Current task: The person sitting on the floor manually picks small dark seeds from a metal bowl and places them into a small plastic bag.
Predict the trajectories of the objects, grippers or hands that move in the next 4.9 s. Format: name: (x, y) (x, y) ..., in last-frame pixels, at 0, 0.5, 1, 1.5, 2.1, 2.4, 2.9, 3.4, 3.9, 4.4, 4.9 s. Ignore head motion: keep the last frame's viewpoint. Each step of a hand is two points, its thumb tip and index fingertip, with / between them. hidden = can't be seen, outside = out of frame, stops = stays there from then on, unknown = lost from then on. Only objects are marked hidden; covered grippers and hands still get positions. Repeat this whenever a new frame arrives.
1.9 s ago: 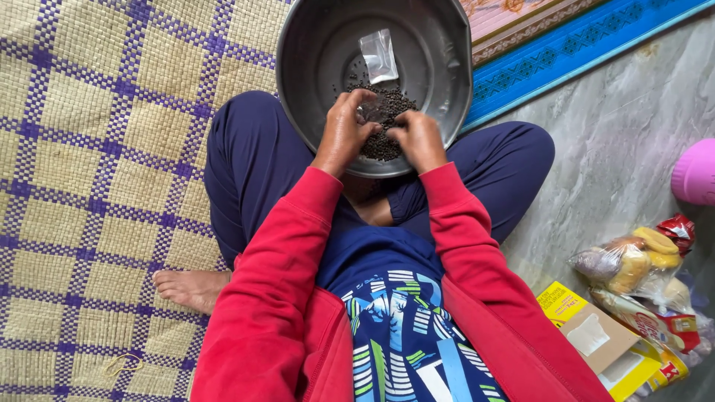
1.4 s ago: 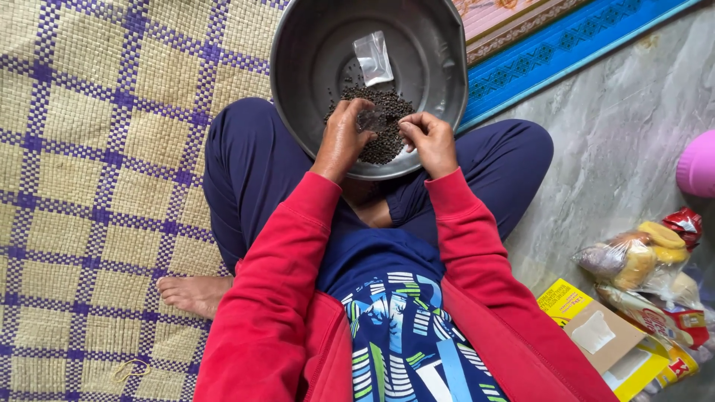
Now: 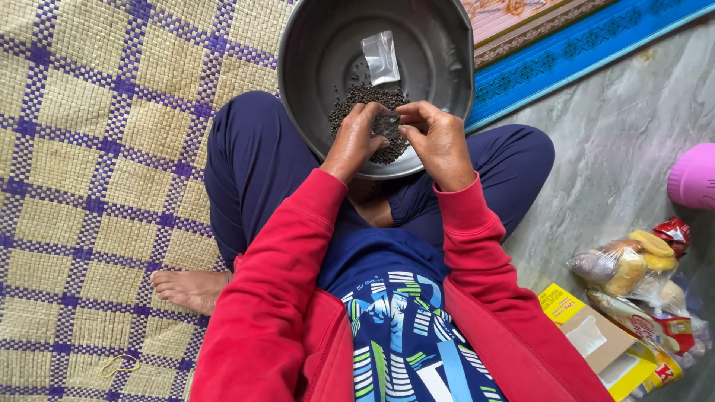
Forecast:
small clear plastic seed bag: (385, 124) (381, 118) (393, 122) (396, 124) (394, 124) (395, 123) (393, 130) (407, 129) (392, 124) (282, 92) (124, 53)
left hand: (387, 146)/(385, 112) (393, 132)/(385, 111) (396, 120)/(395, 114) (402, 119)/(403, 114) (397, 119)/(393, 101) (396, 120)/(393, 102) (393, 123)/(395, 115) (376, 119)/(379, 113) (380, 134)/(379, 130) (251, 109)/(255, 99) (108, 82)/(104, 65)
right hand: (404, 130)/(397, 110) (379, 127)/(397, 117) (395, 122)/(403, 102) (407, 119)/(408, 111) (414, 124)/(406, 120) (417, 111)/(410, 107) (399, 121)/(399, 119) (411, 123)/(413, 118) (393, 130)/(395, 127) (421, 132)/(421, 127) (409, 133)/(409, 128)

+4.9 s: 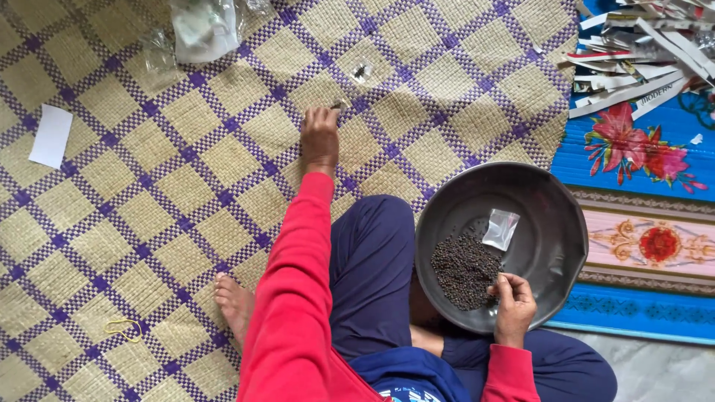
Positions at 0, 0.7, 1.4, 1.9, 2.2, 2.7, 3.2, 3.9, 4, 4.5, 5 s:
small clear plastic seed bag: hidden hidden hidden hidden hidden (524, 225) (526, 262) (501, 277) (505, 274) (510, 272) (509, 268)
small clear packet with dark seeds: (361, 71) (361, 86) (360, 104) (357, 97) stops
left hand: (327, 119)/(335, 111) (374, 81)/(373, 53) (372, 130)/(363, 101) (356, 146)/(353, 125) (501, 252)/(507, 235) (487, 251)/(491, 239) (514, 279)/(513, 232) (508, 271)/(507, 269) (512, 269)/(508, 274) (518, 265)/(515, 273) (502, 279)/(501, 266)
right hand: (502, 280)/(503, 276) (494, 270)/(494, 265) (499, 275)/(500, 271) (513, 240)/(516, 238) (500, 230)/(516, 236) (527, 238)/(522, 241) (537, 262)/(535, 263) (507, 274)/(500, 275) (510, 272)/(499, 275) (517, 274)/(517, 270) (514, 276)/(510, 277)

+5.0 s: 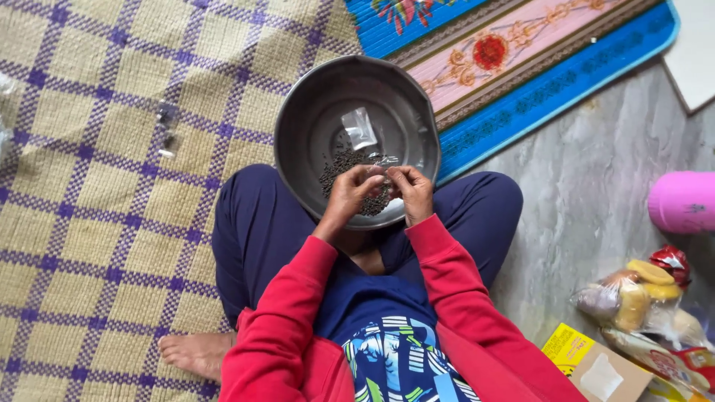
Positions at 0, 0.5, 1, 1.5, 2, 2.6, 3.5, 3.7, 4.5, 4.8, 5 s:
small clear plastic seed bag: (383, 166) (377, 172) (375, 170) (378, 175) (377, 175) (377, 175) (374, 173) (370, 170) (357, 171) stops
left hand: (381, 180)/(378, 169) (370, 177)/(364, 167) (363, 169)/(359, 161) (378, 189)/(387, 159) (379, 187)/(382, 160) (380, 188)/(380, 162) (377, 187)/(375, 165) (375, 184)/(369, 161) (367, 182)/(357, 159) stops
right hand: (391, 170)/(391, 173) (389, 173)/(380, 174) (387, 173)/(375, 179) (380, 180)/(377, 187) (415, 172)/(401, 164) (386, 184)/(389, 178) (388, 176)/(388, 168) (381, 182)/(383, 179) (375, 186)/(373, 185) (383, 178)/(380, 171) (377, 184)/(379, 183)

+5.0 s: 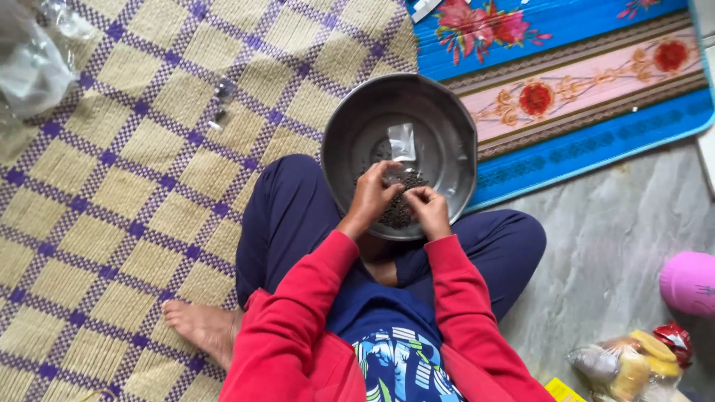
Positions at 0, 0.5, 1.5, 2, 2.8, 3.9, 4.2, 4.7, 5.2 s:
small clear plastic seed bag: (394, 176) (397, 175) (393, 175) (392, 176) (406, 182) (412, 190) (412, 188) (411, 180) (420, 189)
left hand: (403, 190)/(401, 168) (404, 188)/(404, 166) (401, 185)/(399, 164) (401, 188)/(399, 167) (406, 196)/(409, 173) (415, 204)/(418, 182) (416, 204)/(417, 182) (406, 189)/(410, 170) (420, 191)/(428, 186)
right hand: (408, 195)/(409, 195) (412, 194)/(411, 189) (422, 193)/(421, 180) (431, 193)/(427, 178) (435, 195)/(439, 178) (429, 200)/(427, 173) (430, 197)/(428, 176) (432, 182)/(435, 180) (435, 180)/(408, 196)

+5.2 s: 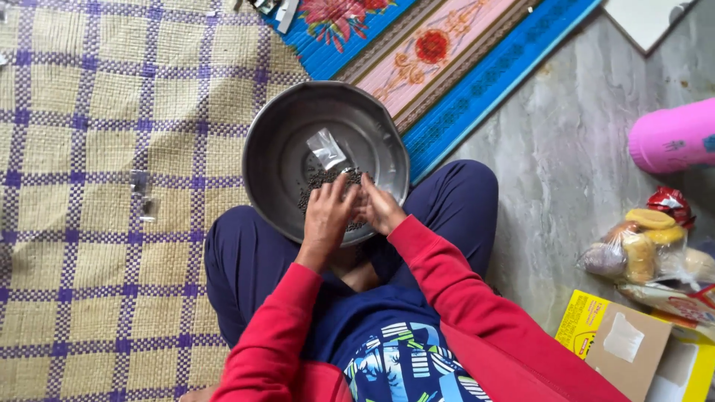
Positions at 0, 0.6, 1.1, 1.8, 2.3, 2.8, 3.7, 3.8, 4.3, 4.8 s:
small clear plastic seed bag: (351, 192) (336, 194) (340, 202) (342, 202) (332, 196) (315, 190) (322, 190) stops
left hand: (352, 193)/(356, 187) (343, 206)/(335, 186) (354, 204)/(347, 190) (355, 210)/(348, 191) (342, 201)/(336, 185) (326, 195)/(316, 179) (336, 194)/(324, 179) stops
right hand: (369, 172)/(353, 198) (355, 186)/(352, 188) (342, 201)/(348, 200) (352, 194)/(348, 195) (349, 224)/(348, 217) (353, 210)/(349, 204) (363, 194)/(359, 190) (367, 187)/(359, 191) (368, 185)/(355, 186) (364, 201)/(354, 186)

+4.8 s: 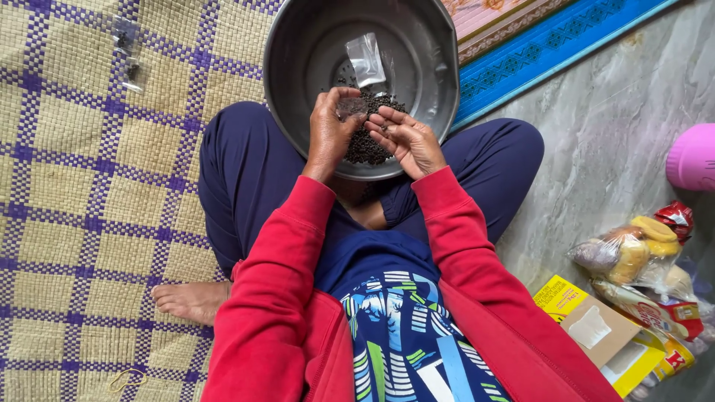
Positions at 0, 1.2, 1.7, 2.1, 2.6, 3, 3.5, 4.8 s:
small clear plastic seed bag: (352, 107) (350, 107) (350, 107) (350, 107) (370, 126) (374, 129) (340, 106) (349, 108)
left hand: (362, 116)/(357, 93) (362, 116)/(357, 93) (362, 118)/(357, 95) (362, 118)/(356, 95) (378, 142)/(376, 116) (382, 146)/(381, 120) (358, 119)/(345, 95) (362, 120)/(354, 95)
right hand: (392, 131)/(384, 110) (394, 133)/(385, 109) (387, 130)/(384, 111) (388, 130)/(388, 109) (393, 134)/(387, 111) (388, 137)/(376, 109) (370, 138)/(378, 121) (396, 127)/(383, 108)

